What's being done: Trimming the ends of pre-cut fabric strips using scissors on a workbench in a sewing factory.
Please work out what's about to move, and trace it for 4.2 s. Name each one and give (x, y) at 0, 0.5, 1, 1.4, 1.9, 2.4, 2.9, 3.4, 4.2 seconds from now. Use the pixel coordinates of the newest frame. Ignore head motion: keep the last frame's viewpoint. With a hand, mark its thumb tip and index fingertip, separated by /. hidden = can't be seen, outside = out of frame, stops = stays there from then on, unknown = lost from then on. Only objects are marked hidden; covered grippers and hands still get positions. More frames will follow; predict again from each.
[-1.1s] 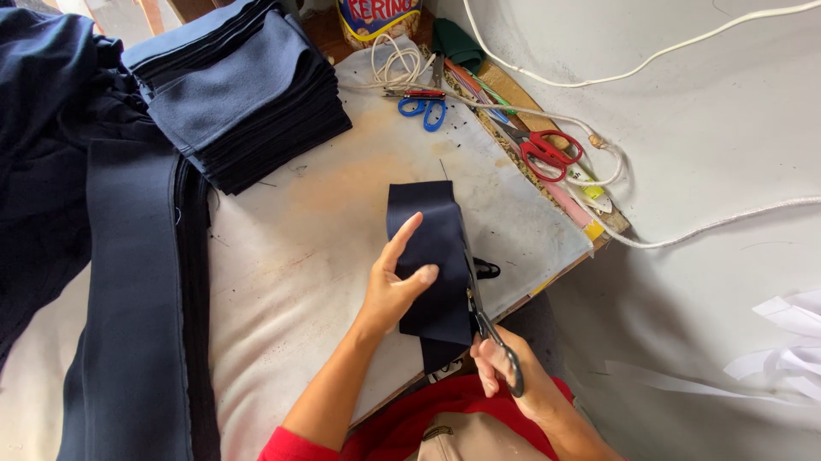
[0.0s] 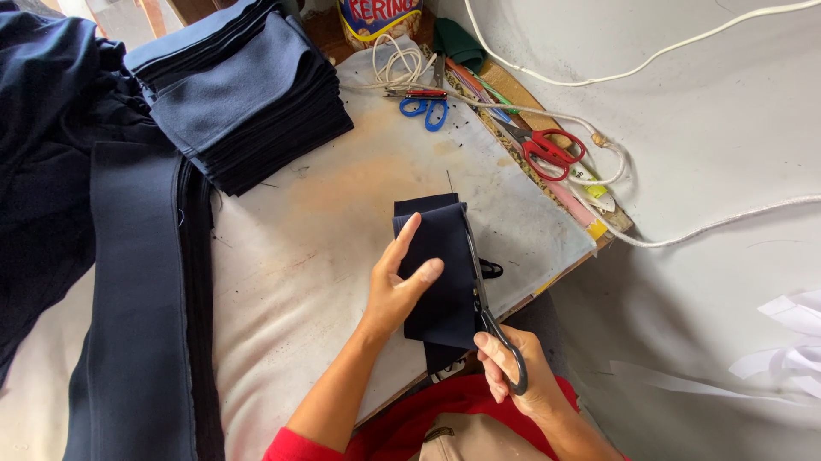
black-handled scissors: (484, 309) (489, 309) (487, 308) (485, 312) (488, 310) (486, 307) (489, 307) (490, 305) (497, 292)
folded navy fabric strip: (436, 271) (443, 256) (441, 256) (441, 260) (444, 255) (442, 253) (448, 261) (451, 261) (457, 266)
left hand: (436, 262)/(418, 218) (440, 277)/(421, 216) (439, 278)/(421, 215) (429, 255)/(419, 222) (434, 274)/(418, 213) (434, 273)/(415, 213) (439, 281)/(428, 219) (443, 285)/(431, 221) (448, 293)/(444, 227)
right hand: (478, 335)/(481, 359) (492, 337)/(476, 351) (481, 334)/(484, 358) (477, 339)/(481, 361) (489, 336)/(476, 352) (479, 332)/(481, 355) (491, 334)/(474, 349) (486, 328)/(483, 352) (501, 314)/(483, 336)

